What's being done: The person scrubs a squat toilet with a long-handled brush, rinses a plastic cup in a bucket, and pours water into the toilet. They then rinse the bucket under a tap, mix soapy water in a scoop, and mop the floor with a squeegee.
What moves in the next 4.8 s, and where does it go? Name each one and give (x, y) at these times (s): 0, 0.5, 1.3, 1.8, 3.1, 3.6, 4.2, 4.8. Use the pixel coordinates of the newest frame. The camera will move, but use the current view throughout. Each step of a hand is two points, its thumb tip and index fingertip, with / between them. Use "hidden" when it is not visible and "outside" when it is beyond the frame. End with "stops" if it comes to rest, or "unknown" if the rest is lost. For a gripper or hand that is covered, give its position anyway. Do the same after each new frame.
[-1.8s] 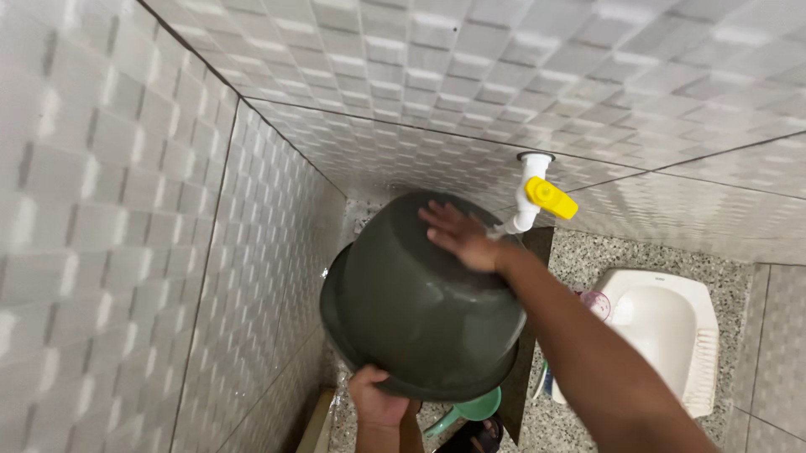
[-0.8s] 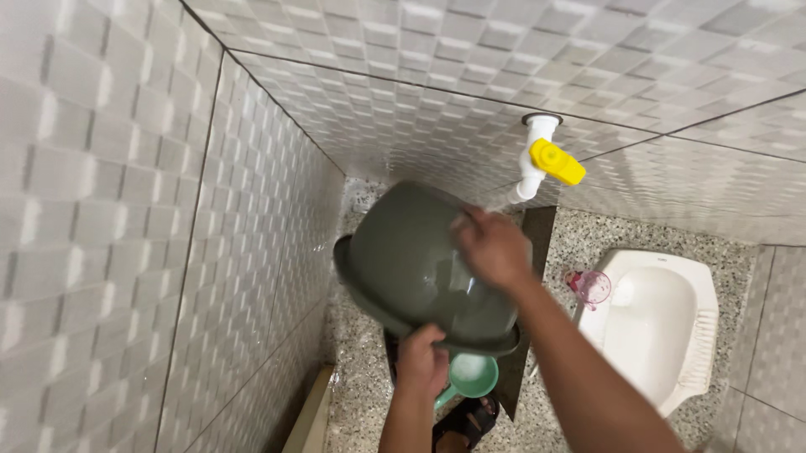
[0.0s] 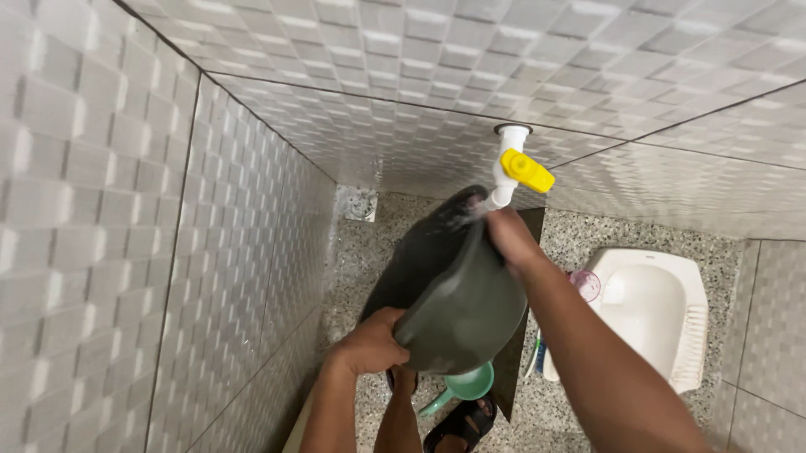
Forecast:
dark green plastic basin: (447, 287) (451, 243) (467, 297) (469, 299) (445, 272) (464, 284) (434, 288) (447, 270)
left hand: (404, 355)/(411, 320) (448, 260)/(448, 251) (412, 383)/(431, 358) (410, 378)/(425, 357) (435, 320)/(443, 292) (444, 372)/(449, 340) (430, 407)/(435, 399) (364, 331)/(364, 284)
right hand: (487, 207)/(477, 207) (447, 314)/(445, 276) (458, 215)/(455, 196) (481, 233)/(477, 207) (448, 240)/(450, 205) (457, 198)/(447, 180) (504, 194)/(482, 199) (512, 325)/(525, 296)

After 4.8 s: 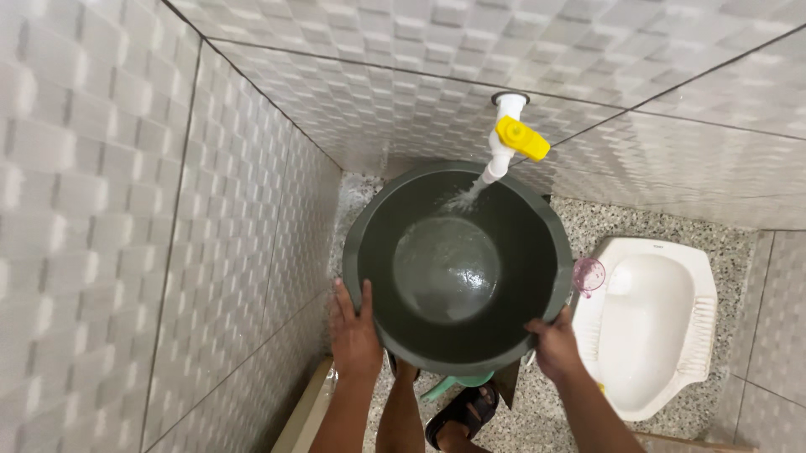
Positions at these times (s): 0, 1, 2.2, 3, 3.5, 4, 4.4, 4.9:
dark green plastic basin: (456, 267) (429, 246) (437, 268) stops
mint green water scoop: (471, 377) (471, 377) (471, 377) (471, 377) (471, 377) (471, 377) (471, 377) (452, 375)
yellow tap handle: (523, 138) (523, 138) (518, 197) (525, 183) stops
left hand: (368, 334)/(367, 284) (393, 300)/(398, 276) (394, 317)/(406, 284) (451, 422)/(470, 399) outside outside (452, 451)/(443, 422) (436, 403)/(429, 394)
right hand: (527, 326)/(540, 295) (484, 277)/(496, 269) (511, 197)/(544, 164) outside outside outside outside outside

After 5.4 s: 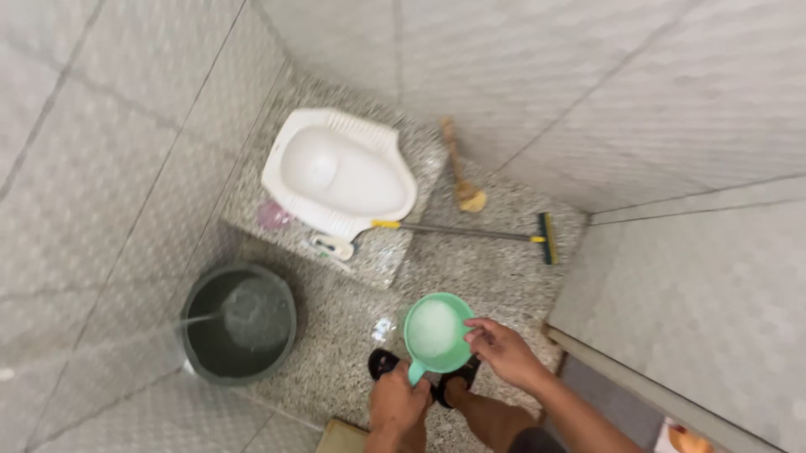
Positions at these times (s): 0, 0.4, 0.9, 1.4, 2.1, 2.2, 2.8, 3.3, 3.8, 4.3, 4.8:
mint green water scoop: (440, 332) (591, 322) (647, 320) (650, 312) (617, 335) (611, 343) (581, 386) (582, 408) outside outside outside
left hand: (426, 378)/(411, 374) (540, 384)/(513, 364) (579, 373)/(556, 344) (589, 376)/(567, 359) (571, 407)/(542, 383) (558, 412)/(536, 387) outside/(513, 438) outside outside outside outside
right hand: (469, 339)/(465, 328) (560, 283)/(543, 277) (558, 299)/(545, 296) (553, 307)/(543, 295) (536, 329)/(534, 319) (529, 339)/(522, 333) (498, 378)/(493, 358) (499, 379)/(487, 347) (448, 437)/(447, 422) outside outside

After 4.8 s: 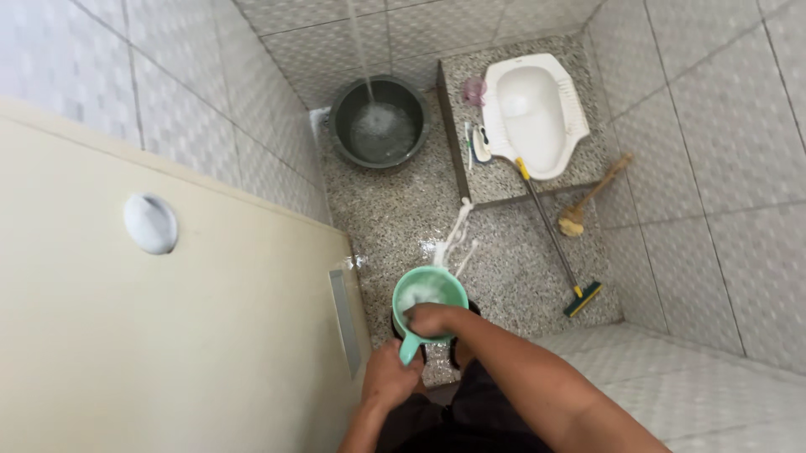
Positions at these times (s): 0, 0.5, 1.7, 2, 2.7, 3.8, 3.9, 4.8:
mint green water scoop: (429, 302) (419, 296) (339, 315) (354, 314) (357, 340) (371, 291) (369, 267) (344, 194)
left hand: (416, 361)/(408, 355) (437, 360)/(423, 356) (389, 357)/(381, 359) (407, 341)/(395, 345) (420, 349)/(418, 356) (427, 316)/(418, 326) (422, 292)/(413, 300) (396, 205)/(392, 216)
right hand: (408, 328)/(406, 314) (419, 327)/(408, 307) (375, 325)/(368, 319) (380, 315)/(370, 310) (395, 329)/(388, 324) (393, 292)/(374, 288) (397, 272)/(388, 272) (376, 214)/(368, 211)

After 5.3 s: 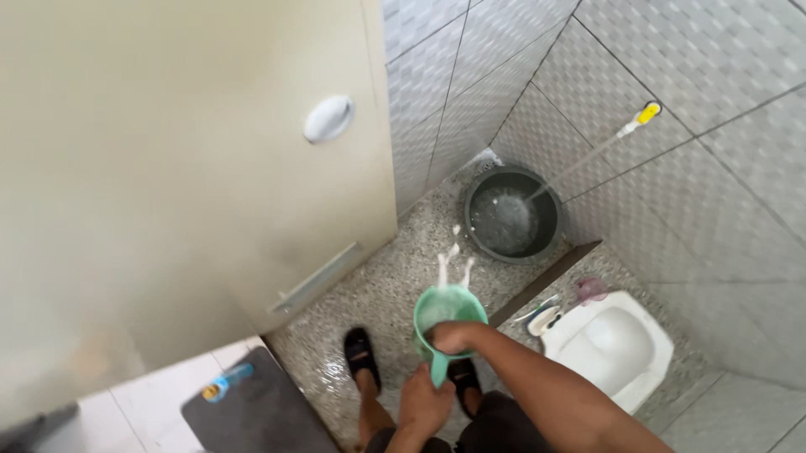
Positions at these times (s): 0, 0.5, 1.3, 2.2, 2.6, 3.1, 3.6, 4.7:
mint green water scoop: (450, 321) (428, 369) (447, 430) (440, 432) outside outside outside outside
left hand: (446, 382)/(434, 371) (400, 420)/(391, 401) outside/(401, 449) outside/(381, 437) outside/(358, 444) outside outside outside
right hand: (429, 347)/(425, 332) (415, 373)/(417, 356) (412, 428)/(406, 420) (396, 418)/(401, 412) (386, 443)/(399, 427) outside outside outside

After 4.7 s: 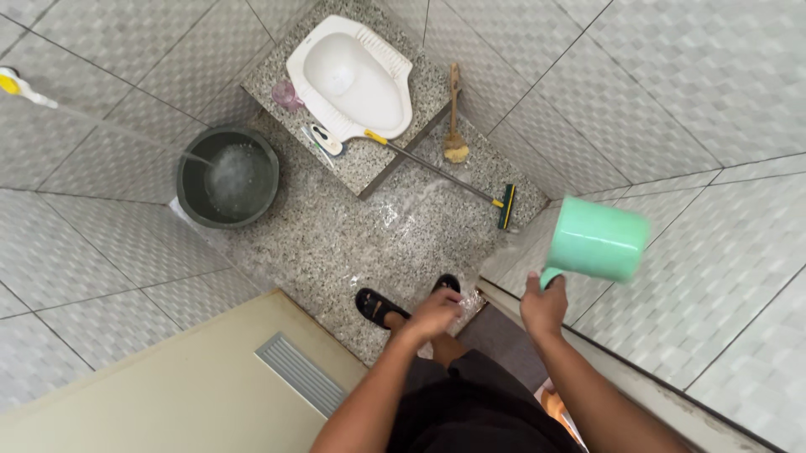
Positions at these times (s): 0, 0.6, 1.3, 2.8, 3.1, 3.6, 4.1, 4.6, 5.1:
mint green water scoop: (597, 240) (449, 239) (393, 160) (142, 159) (129, 159) (129, 158) (138, 150) (142, 146) (213, 126)
left hand: (460, 310)/(460, 299) (346, 263)/(346, 242) (286, 199)/(291, 183) (216, 206)/(214, 205) (221, 216)/(220, 216) (217, 216)/(215, 216) (202, 209)/(198, 209) (198, 206)/(195, 205) (203, 176)/(202, 174)
right hand: (532, 272)/(539, 276) (468, 264)/(477, 261) (400, 198)/(413, 199) (181, 156)/(189, 151) (166, 154)/(177, 150) (166, 152)/(178, 150) (171, 151)/(185, 148) (176, 147)/(189, 146) (246, 139)/(255, 139)

